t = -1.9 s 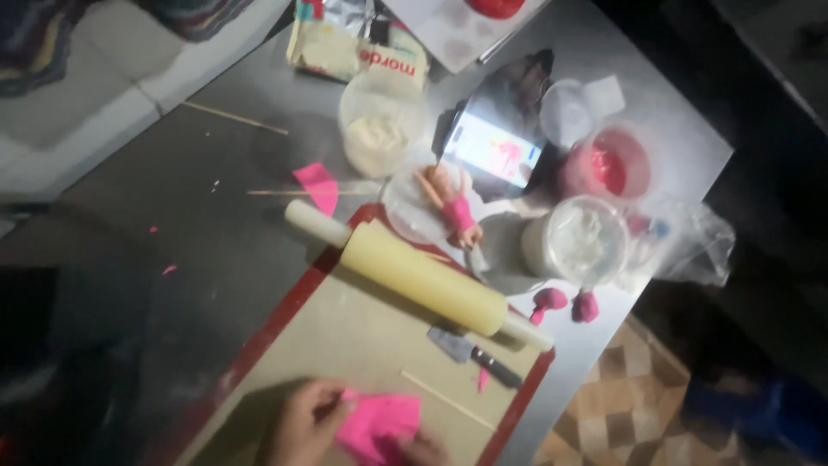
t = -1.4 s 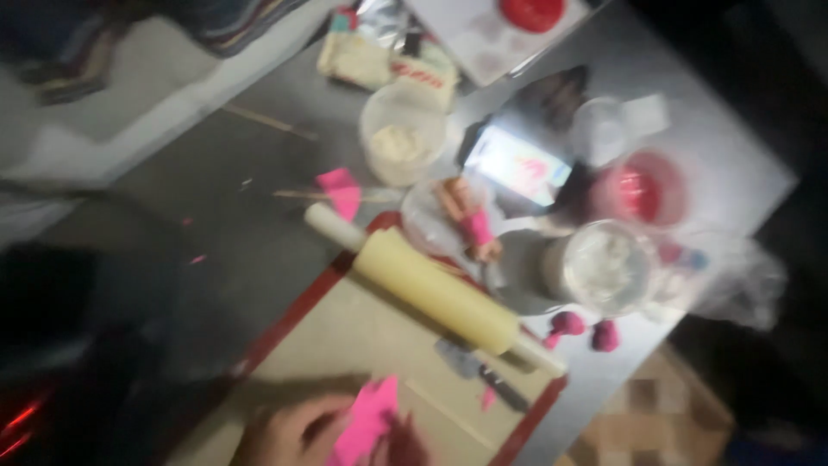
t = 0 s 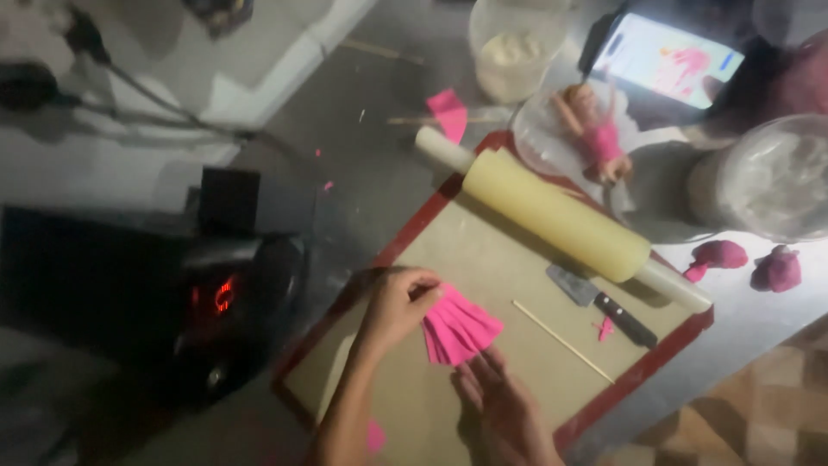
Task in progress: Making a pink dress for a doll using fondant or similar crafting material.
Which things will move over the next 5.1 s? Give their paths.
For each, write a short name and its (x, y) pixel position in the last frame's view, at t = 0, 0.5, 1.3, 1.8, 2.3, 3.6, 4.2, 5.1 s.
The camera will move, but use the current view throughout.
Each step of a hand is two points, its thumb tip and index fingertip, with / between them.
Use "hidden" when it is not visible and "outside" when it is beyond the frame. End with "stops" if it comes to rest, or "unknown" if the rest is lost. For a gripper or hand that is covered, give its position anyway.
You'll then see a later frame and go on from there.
pleated pink fondant skirt: (458, 326) (453, 298) (438, 291) (435, 289) (438, 287) (439, 318) (451, 319) (451, 323)
left hand: (440, 289)/(438, 279) (430, 319)/(423, 305) (443, 319)/(432, 313) (452, 326)/(437, 318) (451, 323)/(439, 318) (432, 329)/(402, 292) (434, 331)/(408, 287) (452, 344)/(420, 295)
right hand: (504, 361)/(480, 346) (508, 323)/(505, 303) (464, 309)/(456, 283) (466, 304)/(457, 280) (466, 299)/(457, 279) (447, 304)/(416, 278) (432, 287)/(389, 235) (440, 288)/(391, 234)

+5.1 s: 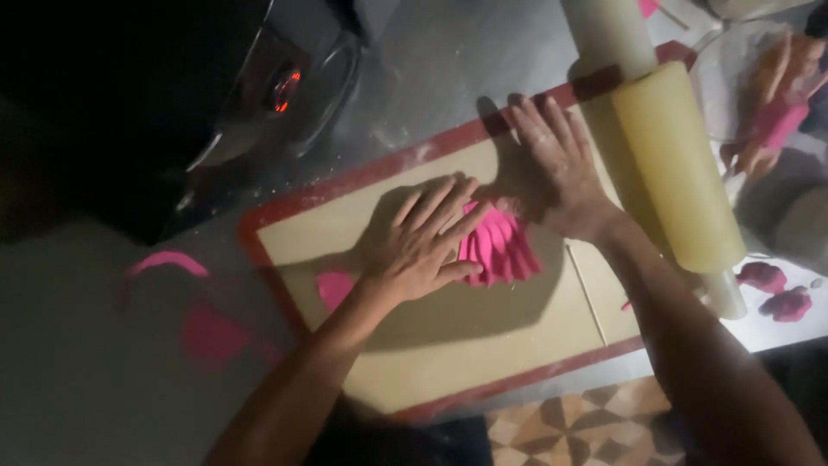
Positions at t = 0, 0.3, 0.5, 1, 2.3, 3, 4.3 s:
pleated pink fondant skirt: (495, 245) (492, 247) (492, 248) (495, 236) (532, 263) (528, 261) (514, 268)
left hand: (478, 263)/(479, 196) (477, 263)/(483, 195) (473, 264)/(484, 197) (473, 256)/(479, 190) (549, 240)/(563, 236) (548, 241)/(554, 243) (540, 245)/(537, 246)
right hand: (497, 202)/(511, 114) (498, 201)/(514, 112) (504, 208)/(504, 110) (494, 197)/(495, 122) (547, 303)/(561, 268) (548, 286)/(556, 258) (539, 274)/(550, 259)

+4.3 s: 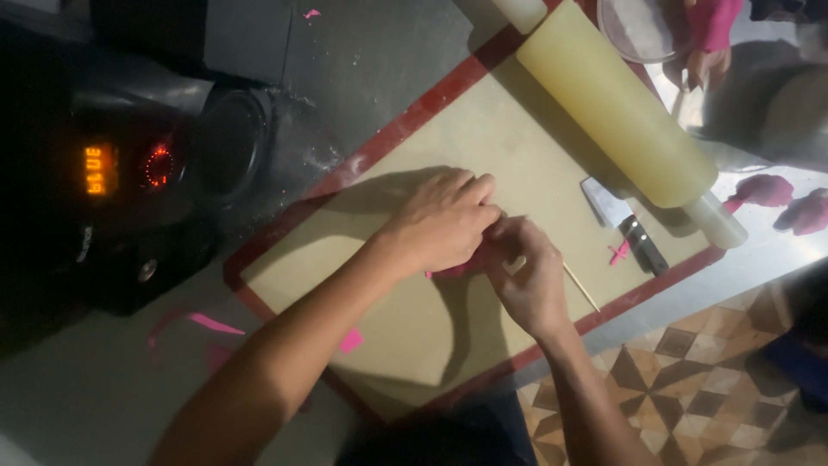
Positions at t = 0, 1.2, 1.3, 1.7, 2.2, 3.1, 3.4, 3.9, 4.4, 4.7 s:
pleated pink fondant skirt: (462, 256) (451, 256) (451, 256) (453, 257) (450, 261) stops
left hand: (478, 226)/(479, 226) (458, 230)/(472, 229) (459, 228)/(473, 229) (461, 226)/(478, 228) (460, 223)/(475, 233) (453, 233)/(469, 233) (454, 234)/(463, 232) (448, 233)/(462, 234) (460, 244)/(458, 233) (462, 239)/(459, 231)
right hand: (491, 253)/(496, 235) (492, 255)/(506, 211) (485, 255)/(497, 206) (485, 252)/(490, 216) (485, 249)/(486, 229) (479, 249)/(480, 242) (478, 249)/(475, 235) (479, 258)/(477, 246) (480, 260)/(477, 254) (481, 260)/(477, 258)

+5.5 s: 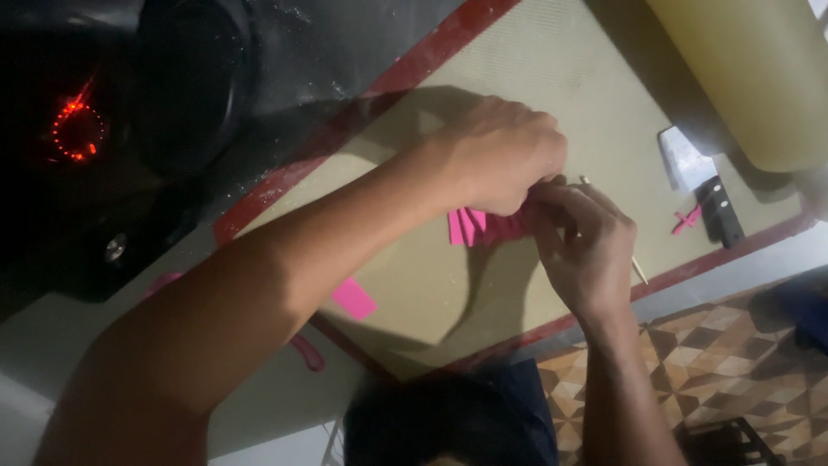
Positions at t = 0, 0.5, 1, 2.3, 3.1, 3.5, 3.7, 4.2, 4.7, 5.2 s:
pleated pink fondant skirt: (486, 220) (488, 213) (490, 210) (496, 213) (496, 216) (493, 210) (497, 212) (501, 182) (496, 126) (499, 184)
left hand: (518, 173)/(526, 179) (506, 170)/(523, 182) (510, 155)/(520, 169) (527, 169)/(515, 165) (525, 177)/(495, 177) (518, 173)/(496, 174) (521, 176)/(521, 172) (491, 128)/(499, 90) (437, 119)/(430, 92) (476, 145)/(474, 115)
right hand: (534, 211)/(535, 189) (544, 220)/(538, 194) (535, 209)/(535, 186) (529, 209)/(537, 181) (534, 213)/(542, 184) (539, 220)/(544, 191) (521, 228)/(539, 190) (553, 249)/(567, 215) (601, 262)/(609, 238) (511, 220)/(550, 147)

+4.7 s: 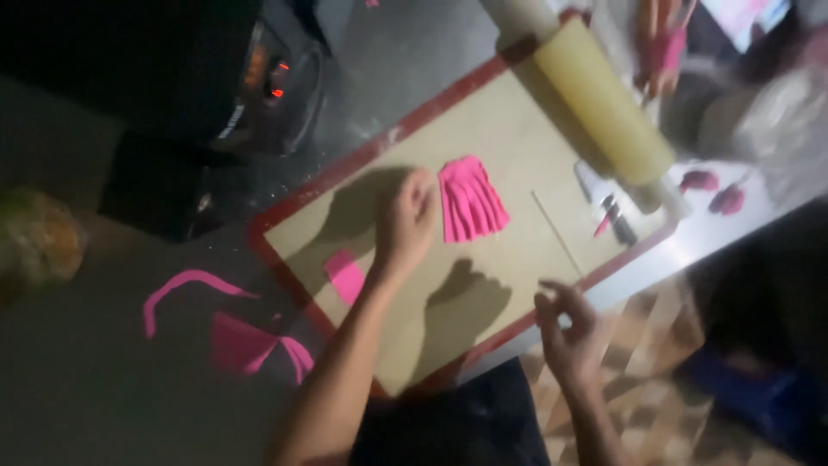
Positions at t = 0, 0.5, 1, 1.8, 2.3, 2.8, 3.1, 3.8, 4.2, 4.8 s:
pleated pink fondant skirt: (471, 201) (472, 239) (475, 232) (480, 240) (479, 246) (483, 247) (498, 242) (485, 244) (483, 238) (482, 225)
left hand: (433, 192)/(429, 176) (456, 212)/(456, 194) (462, 236)/(459, 204) (477, 229)/(480, 199) (480, 239)/(486, 211) (481, 243)/(503, 201) (495, 255)/(512, 216) (486, 238)/(498, 210) (472, 242)/(502, 205) (461, 209)/(462, 189)
right hand: (541, 299)/(544, 283) (481, 264)/(505, 213) (468, 259)/(494, 204) (501, 241)/(517, 190) (515, 263)/(540, 216) (502, 299)/(532, 256) (491, 263)/(523, 223) (496, 263)/(508, 238) (490, 266)/(511, 232) (510, 243)/(526, 209)

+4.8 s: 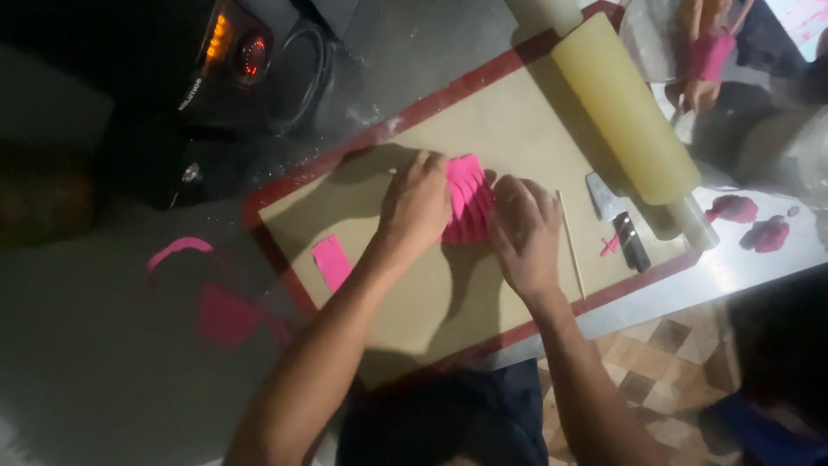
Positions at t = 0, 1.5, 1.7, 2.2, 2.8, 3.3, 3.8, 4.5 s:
pleated pink fondant skirt: (466, 199) (437, 263) (428, 270) (438, 259) (427, 263) (424, 259) (428, 251) (427, 250)
left hand: (444, 184)/(444, 161) (411, 262)/(400, 245) (401, 273)/(394, 252) (430, 258)/(432, 213) (434, 264)/(437, 244) (439, 255)/(440, 236) (441, 245)/(434, 231) (443, 247)/(430, 237)
right hand: (494, 218)/(511, 180) (452, 229)/(451, 228) (452, 241)/(451, 243) (455, 243)/(446, 226) (459, 263)/(449, 225) (457, 267)/(450, 221) (459, 300)/(456, 262) (453, 285)/(454, 260)

